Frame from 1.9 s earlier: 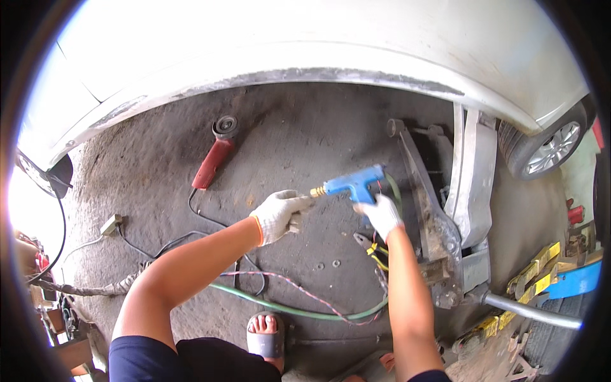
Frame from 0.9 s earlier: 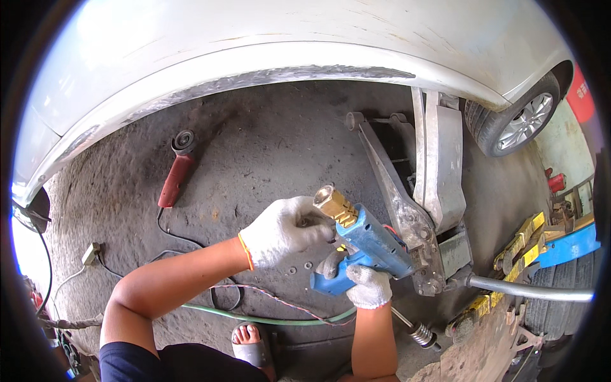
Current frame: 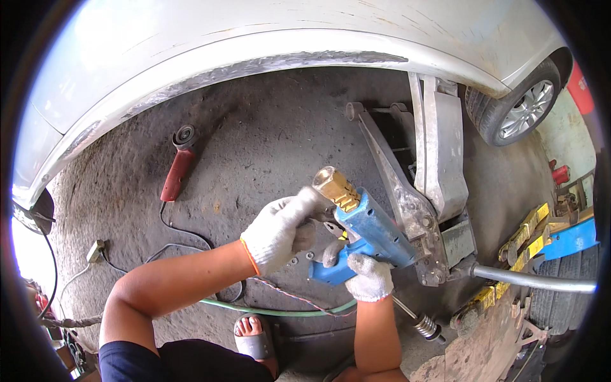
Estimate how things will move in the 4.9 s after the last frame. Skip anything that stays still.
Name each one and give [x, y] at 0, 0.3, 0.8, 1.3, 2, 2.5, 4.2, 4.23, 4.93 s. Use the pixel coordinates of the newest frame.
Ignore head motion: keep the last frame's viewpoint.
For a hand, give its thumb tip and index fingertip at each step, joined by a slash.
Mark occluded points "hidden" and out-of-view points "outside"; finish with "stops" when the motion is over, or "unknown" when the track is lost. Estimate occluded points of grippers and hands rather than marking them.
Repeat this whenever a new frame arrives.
blue stud welding gun: [368, 232] [370, 235] [384, 237] [393, 222] [427, 141] [432, 137] [411, 190] [409, 192] [375, 216]
metal washer: hidden hidden [324, 204] [323, 167] [374, 67] [378, 65] [336, 152] [335, 153] [316, 180]
left hand: [317, 202]/[324, 211] [323, 222]/[326, 216] [319, 211]/[318, 210] [318, 167]/[316, 167] [364, 65]/[374, 73] [364, 65]/[379, 72] [332, 151]/[334, 157] [319, 170]/[319, 175] [269, 218]/[275, 219]
right hand: [349, 260]/[342, 227] [353, 266]/[338, 221] [369, 267]/[357, 226] [378, 250]/[367, 226] [399, 155]/[401, 151] [402, 153]/[407, 146] [386, 203]/[392, 194] [382, 204]/[387, 196] [355, 234]/[358, 222]

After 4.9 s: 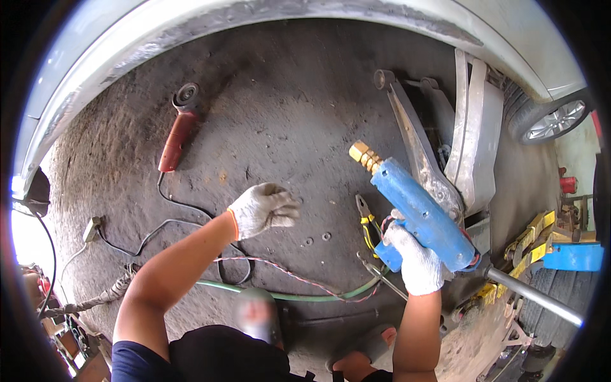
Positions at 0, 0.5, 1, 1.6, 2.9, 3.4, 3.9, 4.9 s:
blue stud welding gun: [415, 212] [417, 230] [403, 235] [448, 225] [490, 140] [491, 138] [489, 140] [484, 140]
metal washer: [355, 160] [334, 198] [357, 183] [386, 165] [443, 31] [447, 31] stops
left hand: [287, 196]/[293, 196] [314, 190]/[345, 195] [364, 237]/[363, 235] [378, 163]/[382, 168] [428, 31]/[438, 42] [432, 32]/[438, 43] stops
right hand: [392, 230]/[395, 216] [390, 250]/[396, 235] [396, 258]/[386, 241] [425, 264]/[415, 229] [454, 158]/[454, 142] [464, 149]/[456, 137] [458, 150]/[452, 138] [453, 147]/[448, 135]

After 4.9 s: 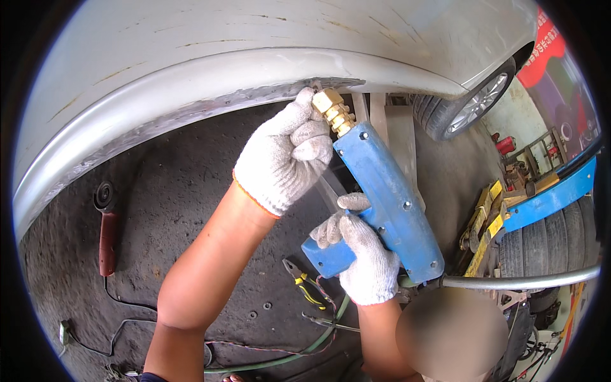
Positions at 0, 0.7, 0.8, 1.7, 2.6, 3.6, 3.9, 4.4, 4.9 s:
blue stud welding gun: [382, 196] [374, 198] [374, 199] [373, 202] [372, 282] [395, 218] [403, 223] [400, 193] [400, 190]
metal washer: hidden hidden hidden hidden [265, 256] [325, 107] [330, 125] [329, 84] [327, 86]
left hand: [301, 91]/[311, 99] [299, 89]/[309, 100] [299, 89]/[308, 100] [293, 111]/[313, 115] [252, 257]/[265, 249] [316, 110]/[329, 109] [322, 122]/[331, 121] [310, 95]/[321, 98] [308, 100]/[317, 104]
right hand: [344, 220]/[340, 203] [334, 216]/[333, 198] [333, 216]/[333, 198] [335, 222]/[336, 193] [344, 311]/[338, 295] [357, 236]/[354, 220] [370, 242]/[366, 224] [363, 219]/[357, 204] [364, 217]/[357, 201]

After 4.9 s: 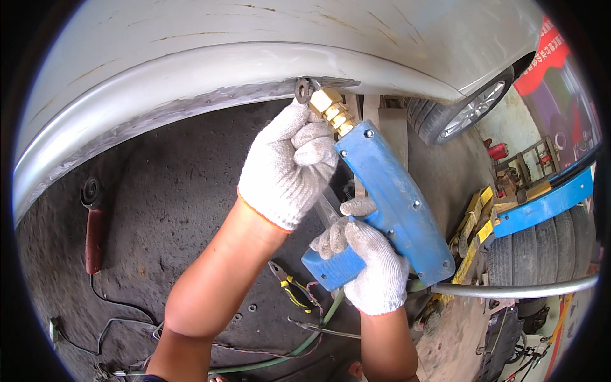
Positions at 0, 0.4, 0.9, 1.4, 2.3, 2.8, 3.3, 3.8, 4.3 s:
blue stud welding gun: [390, 199] [389, 199] [389, 201] [392, 196] [367, 296] [399, 294] [356, 300] [375, 297] [357, 306]
metal washer: [316, 86] [311, 84] [315, 85] [318, 83] [230, 303] stops
steel slide hammer: [347, 335] [347, 335] [347, 335] [347, 335] [347, 335] [347, 335] [347, 335] [352, 352] [347, 358]
left hand: [296, 100]/[305, 104] [294, 102]/[299, 111] [298, 104]/[301, 111] [298, 99]/[307, 103] [224, 298]/[221, 296] [257, 347]/[263, 338] [259, 371]/[255, 368] [297, 357]/[293, 355] [277, 367]/[278, 361]
right hand: [351, 226]/[344, 208] [346, 231]/[340, 215] [348, 231]/[340, 215] [348, 228]/[340, 214] [359, 326]/[350, 314] [383, 318]/[368, 313] [338, 338]/[326, 320] [357, 329]/[345, 317] [344, 338]/[335, 322]

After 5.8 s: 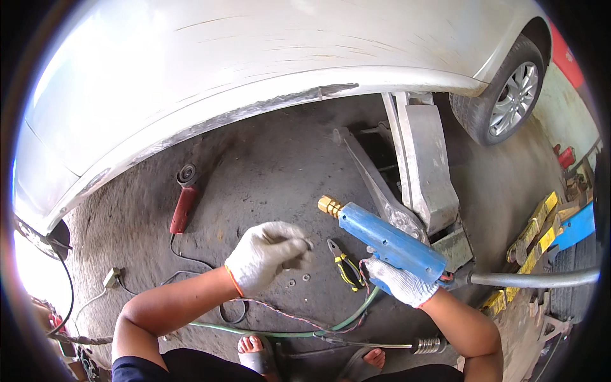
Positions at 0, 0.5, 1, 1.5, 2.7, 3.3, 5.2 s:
blue stud welding gun: [385, 242] [408, 195] [396, 156] [391, 158] [393, 159] [404, 178] [464, 271]
metal washer: [308, 245] [346, 125] [334, 93] stops
metal washer: [291, 283] [291, 283] [291, 283] [291, 283] [291, 283] [291, 283] [294, 270]
left hand: [298, 242]/[305, 241] [333, 126]/[338, 130] [329, 100]/[344, 97] [321, 103]/[340, 94] [326, 103]/[342, 95] [331, 128]/[344, 128] [293, 268]/[296, 268]
right hand: [366, 267]/[362, 250] [388, 217]/[383, 210] [371, 173]/[370, 166] [361, 176]/[363, 169] [354, 195]/[361, 171] [384, 193]/[375, 198] [453, 284]/[446, 275]

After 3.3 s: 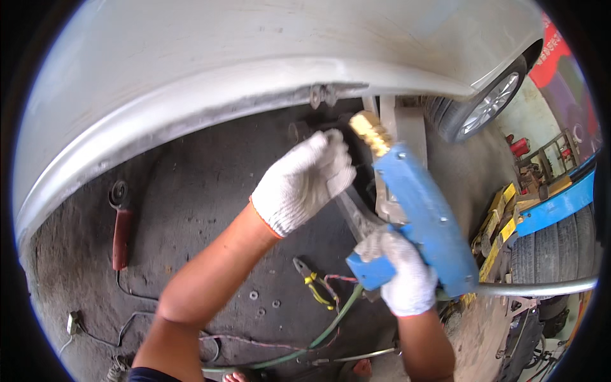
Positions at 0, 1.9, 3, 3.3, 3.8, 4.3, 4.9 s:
blue stud welding gun: [418, 215] [462, 296] [449, 254] [450, 209] [432, 189] [432, 178] [426, 193]
metal washer: [261, 311] [279, 322] [385, 202] [377, 115] [349, 91] stops
left hand: [319, 138]/[335, 137] [274, 316]/[276, 312] [366, 208]/[365, 203] [366, 123]/[370, 119] [337, 100]/[359, 94] [338, 99]/[357, 85] [334, 99]/[357, 86]
right hand: [393, 233]/[379, 238] [451, 309]/[443, 299] [428, 280]/[418, 285] [430, 227]/[423, 218] [392, 227]/[392, 205] [394, 221]/[392, 200] [377, 226]/[381, 209]

